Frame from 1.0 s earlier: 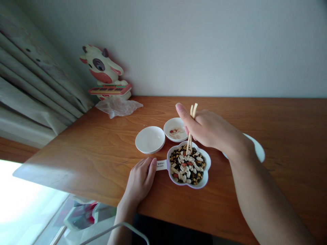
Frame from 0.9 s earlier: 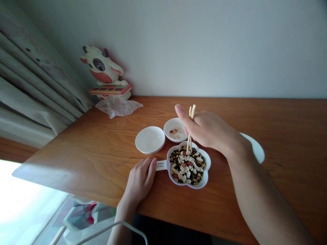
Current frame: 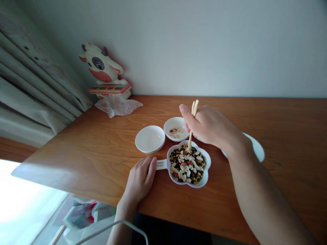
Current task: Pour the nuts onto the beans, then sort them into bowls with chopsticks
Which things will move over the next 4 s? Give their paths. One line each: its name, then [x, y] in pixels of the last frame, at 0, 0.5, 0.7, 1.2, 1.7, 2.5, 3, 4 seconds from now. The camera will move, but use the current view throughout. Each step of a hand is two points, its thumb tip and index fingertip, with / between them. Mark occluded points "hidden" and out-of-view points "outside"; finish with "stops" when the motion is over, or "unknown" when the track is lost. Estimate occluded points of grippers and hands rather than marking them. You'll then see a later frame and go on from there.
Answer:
pair of wooden chopsticks: [193, 125] [210, 107] [211, 107] [203, 117] [194, 130] [190, 133] [189, 131] [213, 106]
pale peanut piece: [189, 151] [183, 131] [181, 133] hidden hidden hidden hidden hidden
pale peanut piece: hidden hidden hidden hidden hidden hidden [187, 153] [174, 124]
right hand: [181, 106]/[192, 132] [199, 82]/[195, 118] [201, 81]/[195, 118] [192, 92]/[195, 124] [181, 117]/[196, 137] [177, 117]/[193, 140] [177, 115]/[189, 136] [200, 87]/[197, 115]

